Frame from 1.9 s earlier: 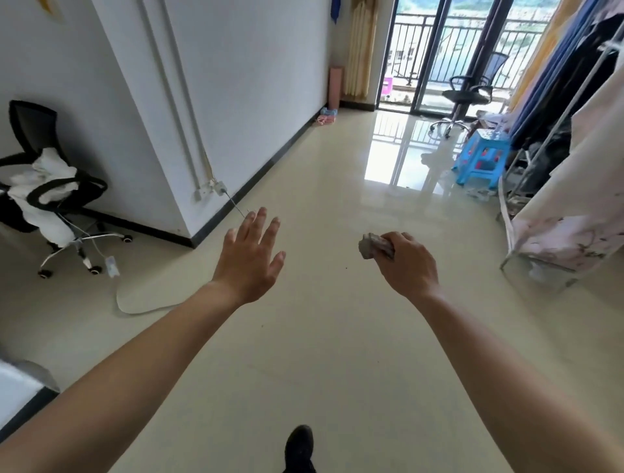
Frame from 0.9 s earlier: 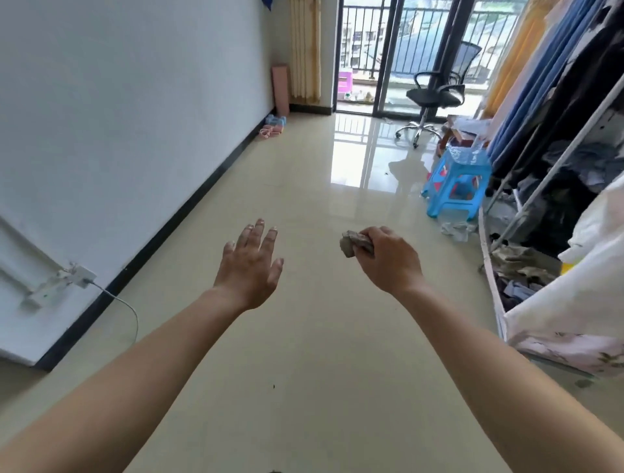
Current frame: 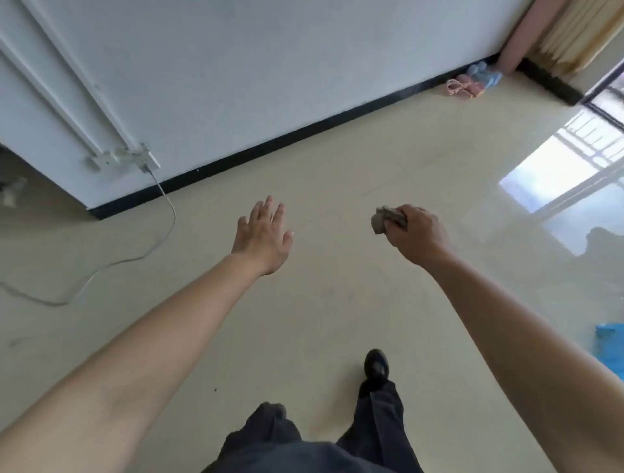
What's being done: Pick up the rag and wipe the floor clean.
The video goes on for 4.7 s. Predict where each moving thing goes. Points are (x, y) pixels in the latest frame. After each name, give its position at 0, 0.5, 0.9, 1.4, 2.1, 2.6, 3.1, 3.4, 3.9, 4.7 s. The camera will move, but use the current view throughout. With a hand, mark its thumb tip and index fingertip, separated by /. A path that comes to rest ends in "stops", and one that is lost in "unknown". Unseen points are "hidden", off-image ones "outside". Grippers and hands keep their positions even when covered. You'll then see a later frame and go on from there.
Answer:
small gray rag: (386, 219) (351, 277) (315, 310) (292, 315) (296, 322) (311, 314) (308, 322) (330, 296) (319, 282) (307, 273)
left hand: (290, 228)/(279, 201) (309, 300)/(295, 289) (292, 330)/(282, 322) (275, 327)/(267, 318) (275, 328)/(268, 320) (274, 329)/(267, 320) (274, 327)/(267, 322) (274, 326)/(267, 320) (264, 326)/(262, 316) (254, 320)/(254, 313)
right hand: (392, 222)/(392, 220) (354, 277)/(352, 274) (316, 309)/(315, 307) (296, 316)/(291, 310) (298, 326)/(293, 314) (314, 317)/(310, 306) (313, 329)/(308, 319) (325, 305)/(328, 294) (316, 290)/(318, 280) (303, 281)/(304, 271)

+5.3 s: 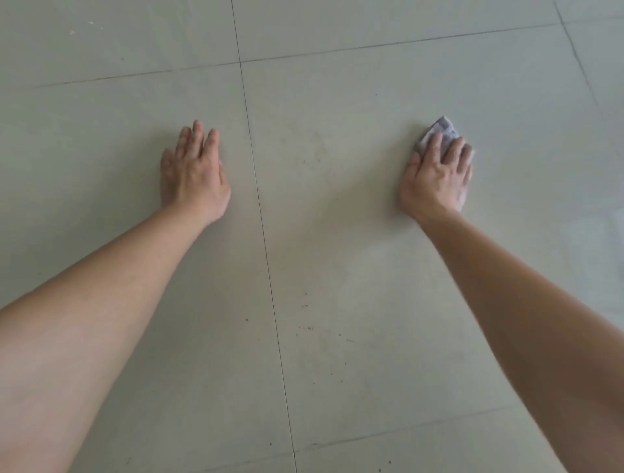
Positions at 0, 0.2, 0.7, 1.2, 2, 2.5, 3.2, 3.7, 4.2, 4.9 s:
small gray rag: (442, 139) (308, 151) (392, 86) (386, 53) (467, 70) (431, 203) (487, 305) (437, 348) (497, 298) (531, 249)
left hand: (212, 160)/(207, 130) (203, 157)/(199, 128) (213, 159)/(200, 128) (216, 159)/(200, 128) (215, 160)/(199, 131) (253, 173)/(244, 146) (322, 288)/(326, 257) (345, 289)/(341, 260) (374, 281)/(373, 246) (375, 261)/(381, 234)
right hand: (418, 157)/(441, 137) (294, 171)/(300, 138) (373, 102)/(392, 84) (374, 66)/(384, 45) (446, 87)/(462, 70) (426, 230)/(426, 199) (476, 335)/(481, 299) (438, 386)/(433, 346) (483, 324)/(490, 286) (507, 269)/(517, 240)

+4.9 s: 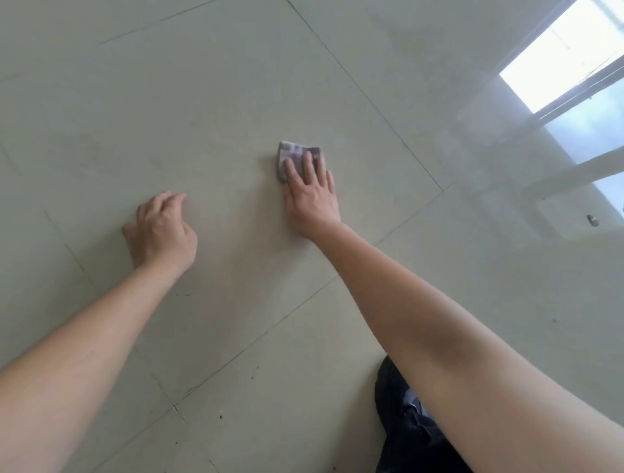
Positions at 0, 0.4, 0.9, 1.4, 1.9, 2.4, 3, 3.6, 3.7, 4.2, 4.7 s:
small gray rag: (299, 162) (370, 129) (198, 144) (278, 70) (339, 30) (175, 53) (218, 71) (137, 28) (122, 36) outside (396, 82)
left hand: (176, 222)/(178, 199) (166, 217)/(165, 192) (137, 180)/(121, 151) (151, 162)/(137, 137) (176, 161)/(140, 141) (175, 158)/(136, 140) (175, 131)/(136, 121) (195, 104)/(159, 86) (194, 103)/(159, 85) (192, 103)/(157, 88) (198, 105)/(162, 88)
right hand: (289, 184)/(291, 159) (361, 148)/(366, 127) (206, 169)/(193, 147) (268, 95)/(273, 70) (328, 50)/(337, 36) (192, 73)/(171, 55) (229, 90)/(212, 71) (147, 50)/(128, 32) (142, 55)/(120, 43) (255, 25)/(256, 3) (400, 103)/(392, 78)

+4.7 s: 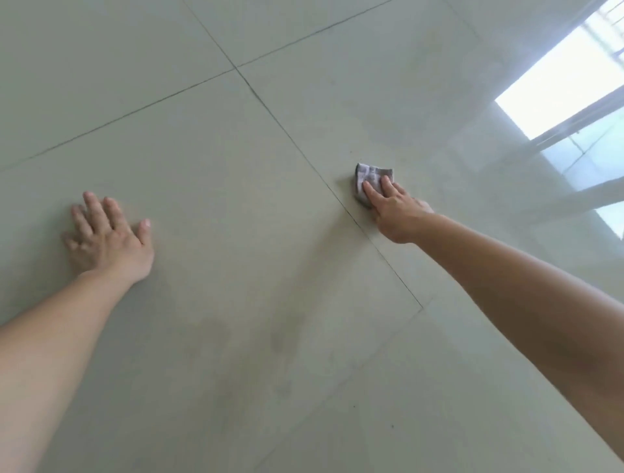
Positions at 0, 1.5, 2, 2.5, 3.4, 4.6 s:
small gray rag: (373, 184) (492, 215) (409, 197) (356, 196) (328, 158) (251, 67)
left hand: (146, 222)/(106, 203) (360, 185)/(353, 152) (314, 165)/(290, 135) (303, 158)/(273, 136) (261, 127)/(248, 116) (254, 126)/(228, 105)
right hand: (377, 208)/(369, 178) (502, 243)/(488, 209) (433, 225)/(407, 194) (380, 222)/(348, 204) (353, 174)/(324, 165) (267, 92)/(241, 69)

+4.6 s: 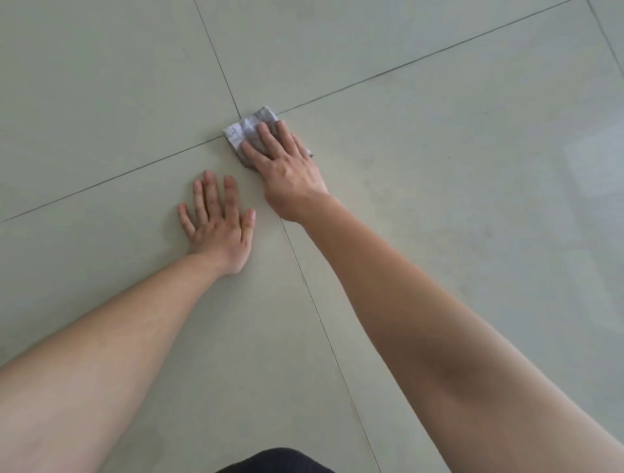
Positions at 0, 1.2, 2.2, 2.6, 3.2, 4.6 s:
small gray rag: (257, 138) (529, 100) (441, 137) (487, 187) (598, 249) outside
left hand: (248, 210)/(225, 178) (410, 242)/(354, 141) (416, 239)/(358, 138) (389, 182)/(355, 145) (387, 178)/(353, 142) (471, 227)/(470, 208)
right hand: (271, 171)/(245, 136) (507, 134)/(515, 96) (463, 173)/(441, 143) (478, 225)/(475, 186) (565, 279)/(591, 241) outside

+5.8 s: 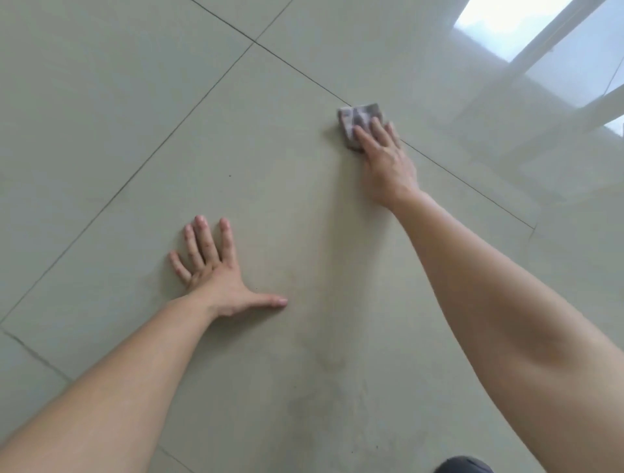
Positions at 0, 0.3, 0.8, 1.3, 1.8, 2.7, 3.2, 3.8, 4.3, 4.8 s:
small gray rag: (363, 127) (324, 99) (275, 40) (248, 164) (367, 289) (342, 420) (537, 210) (603, 180) (563, 99) (512, 129)
left hand: (292, 299)/(219, 217) (290, 297)/(218, 217) (286, 294)/(217, 218) (287, 293)/(212, 216) (289, 304)/(218, 221) (291, 282)/(232, 254) (468, 325)/(419, 300) (538, 175)/(495, 131) (431, 163)/(388, 135) (426, 164)/(390, 138)
right hand: (372, 156)/(358, 125) (316, 138)/(316, 100) (287, 70)/(272, 41) (291, 188)/(254, 173) (374, 338)/(361, 297) (381, 467)/(343, 442) (553, 242)/(533, 208) (605, 219)/(588, 181) (575, 130)/(555, 102) (545, 151)/(511, 126)

